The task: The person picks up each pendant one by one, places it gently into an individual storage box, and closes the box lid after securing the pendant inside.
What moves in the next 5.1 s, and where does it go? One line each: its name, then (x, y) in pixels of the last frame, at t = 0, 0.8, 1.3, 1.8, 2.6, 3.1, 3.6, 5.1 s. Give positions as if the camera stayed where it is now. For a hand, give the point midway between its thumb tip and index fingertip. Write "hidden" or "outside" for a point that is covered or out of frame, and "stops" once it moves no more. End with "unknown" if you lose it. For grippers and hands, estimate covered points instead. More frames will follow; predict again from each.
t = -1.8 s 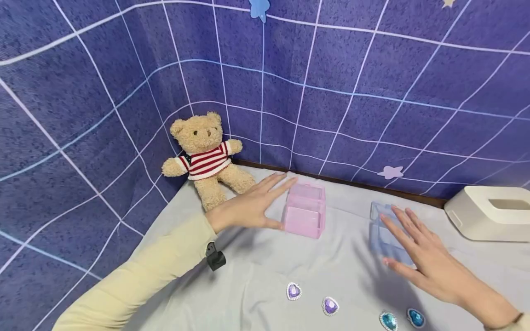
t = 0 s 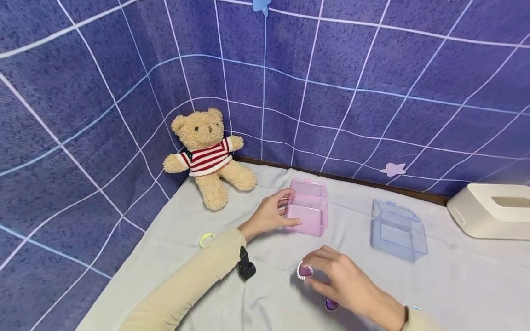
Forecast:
purple heart pendant: (305, 270) (308, 217) (299, 208) (295, 212) stops
purple heart pendant: (331, 303) (331, 303) (331, 303) (331, 303) (331, 303) (331, 303) (330, 302) (327, 222)
right hand: (297, 275) (303, 219) (293, 210) (289, 215) (304, 210) (322, 247) (324, 296) (320, 226)

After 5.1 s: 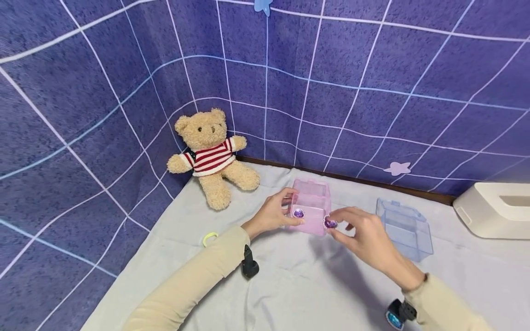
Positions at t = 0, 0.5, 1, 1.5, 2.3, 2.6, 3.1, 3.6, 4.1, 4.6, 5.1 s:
purple heart pendant: (330, 222) (322, 205) (312, 211) stops
blue teardrop pendant: (394, 319) (394, 319) (394, 319) (394, 319) (394, 319) (394, 319) (394, 319) (396, 311) (409, 286) (411, 242) (394, 226)
left hand: (296, 207) (296, 207) (296, 207) (295, 207) (322, 194) (384, 208) (394, 224) stops
right hand: (323, 226) (314, 207) (306, 214) (307, 219) (354, 215) (389, 268) (386, 315) (387, 312) (401, 288) (405, 244) (388, 228)

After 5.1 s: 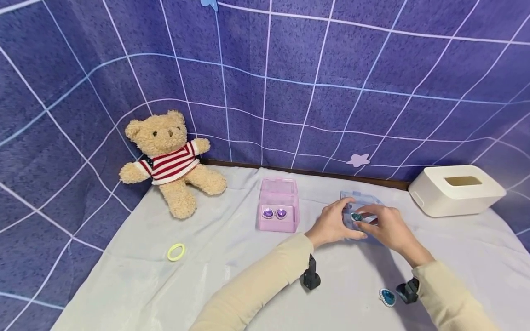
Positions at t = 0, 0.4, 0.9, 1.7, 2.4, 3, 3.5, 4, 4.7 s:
blue teardrop pendant: (388, 297) (388, 297) (388, 297) (388, 297) (386, 298) (386, 298) (391, 280) (382, 228) (367, 222)
right hand: (352, 219) (349, 222) (348, 225) (369, 231) (378, 305) (378, 304) (383, 284) (373, 231) (361, 226)

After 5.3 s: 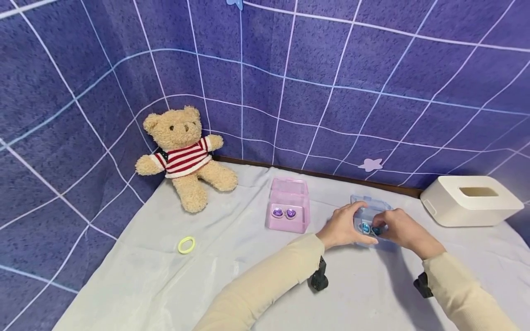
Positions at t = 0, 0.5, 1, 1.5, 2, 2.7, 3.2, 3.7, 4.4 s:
left hand: (367, 223) (367, 223) (367, 223) (365, 224) (365, 222) (370, 224) (369, 220) (369, 216) (282, 201)
right hand: (372, 234) (391, 198) (387, 202) (396, 188) (400, 203) (395, 228) (388, 225) (390, 221) (322, 186)

